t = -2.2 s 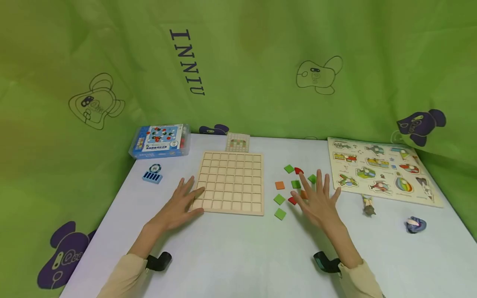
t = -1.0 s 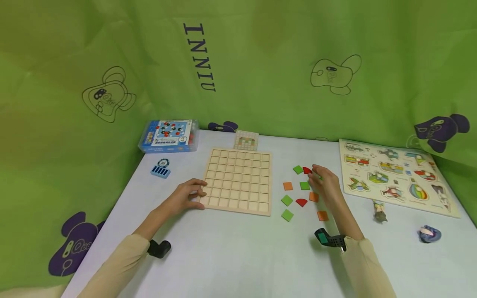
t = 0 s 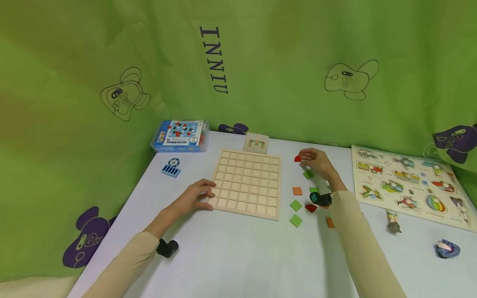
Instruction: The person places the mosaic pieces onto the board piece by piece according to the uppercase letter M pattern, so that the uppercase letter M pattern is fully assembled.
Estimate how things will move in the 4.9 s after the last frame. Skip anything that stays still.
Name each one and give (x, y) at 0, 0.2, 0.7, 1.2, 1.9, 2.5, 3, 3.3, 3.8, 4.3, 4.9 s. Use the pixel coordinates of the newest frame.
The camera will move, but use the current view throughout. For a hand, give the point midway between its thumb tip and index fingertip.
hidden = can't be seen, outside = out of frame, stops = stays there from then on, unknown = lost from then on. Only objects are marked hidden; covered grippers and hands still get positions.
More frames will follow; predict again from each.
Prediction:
red quarter-circle tile: (297, 159) (298, 159) (298, 159) (286, 163) (240, 170) (230, 169) stops
green square tile: (333, 187) (333, 187) (333, 187) (333, 187) (333, 187) (333, 187) (333, 187) (333, 187) (334, 187) (334, 186) (310, 175)
right hand: (301, 158) (301, 158) (301, 158) (288, 163) (242, 169) (231, 169) (230, 166) (248, 165) (323, 178) (338, 188) (315, 176)

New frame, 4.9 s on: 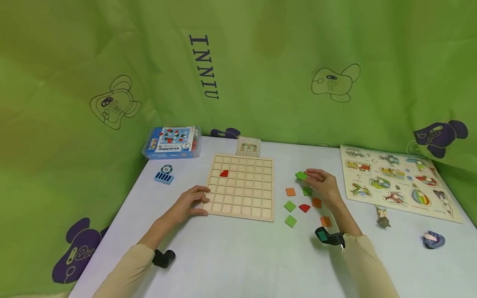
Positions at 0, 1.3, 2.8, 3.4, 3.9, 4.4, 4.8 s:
green square tile: (301, 175) (235, 173) stops
orange square tile: (317, 203) (317, 203) (317, 202) (318, 201) (313, 196) (298, 190) (274, 185)
right hand: (306, 176) (237, 172) (320, 200) (325, 201) (319, 196) (302, 191) (278, 185)

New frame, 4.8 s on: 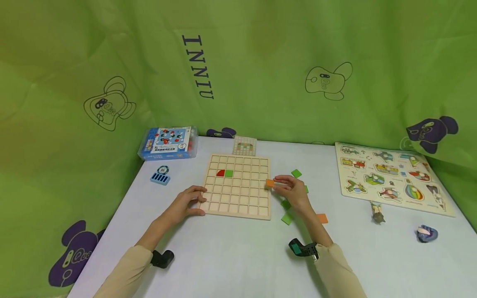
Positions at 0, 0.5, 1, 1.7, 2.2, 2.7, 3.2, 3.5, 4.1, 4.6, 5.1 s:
orange square tile: (270, 183) (247, 176) (241, 173) stops
green square tile: (296, 173) (296, 173) (296, 173) (296, 173) (297, 172) (299, 172) (285, 172) (274, 173) (252, 174) (247, 175) (247, 175)
right hand: (274, 184) (250, 175) (243, 172) (258, 172) (300, 173) (304, 172) (289, 172) (276, 173) (253, 173) (250, 172) (296, 186)

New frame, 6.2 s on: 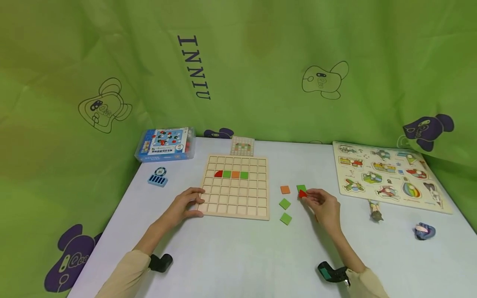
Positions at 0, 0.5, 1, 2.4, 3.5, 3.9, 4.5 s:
red quarter-circle tile: (302, 194) (290, 185) (257, 177) (252, 176) stops
green square tile: (301, 188) (301, 188) (301, 188) (301, 189) (272, 180) (243, 178) (221, 181)
right hand: (306, 197) (292, 187) (258, 178) (305, 189) (276, 179) (246, 178) (223, 180)

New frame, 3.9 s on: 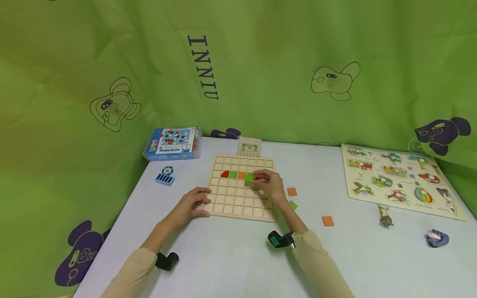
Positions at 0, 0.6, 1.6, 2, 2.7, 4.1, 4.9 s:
green square tile: (250, 179) (228, 181) (223, 182) stops
orange square tile: (328, 221) (328, 221) (328, 221) (329, 222) (294, 202) (225, 190) (222, 190)
right hand: (253, 179) (230, 180) (286, 209) (330, 221) (296, 203) (225, 189) (240, 190)

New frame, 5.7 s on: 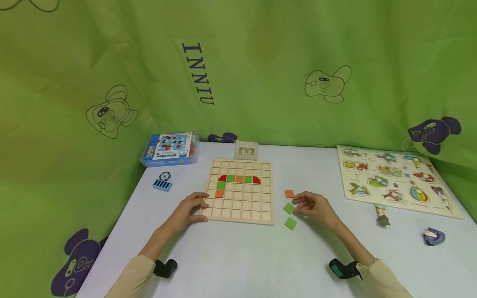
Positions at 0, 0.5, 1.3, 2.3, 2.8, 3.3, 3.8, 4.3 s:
green square tile: (289, 209) (291, 207) (296, 202) (255, 188) (243, 187) (238, 187) stops
right hand: (295, 206) (294, 208) (301, 204) (258, 188) (245, 186) (249, 186) (290, 219) (296, 221)

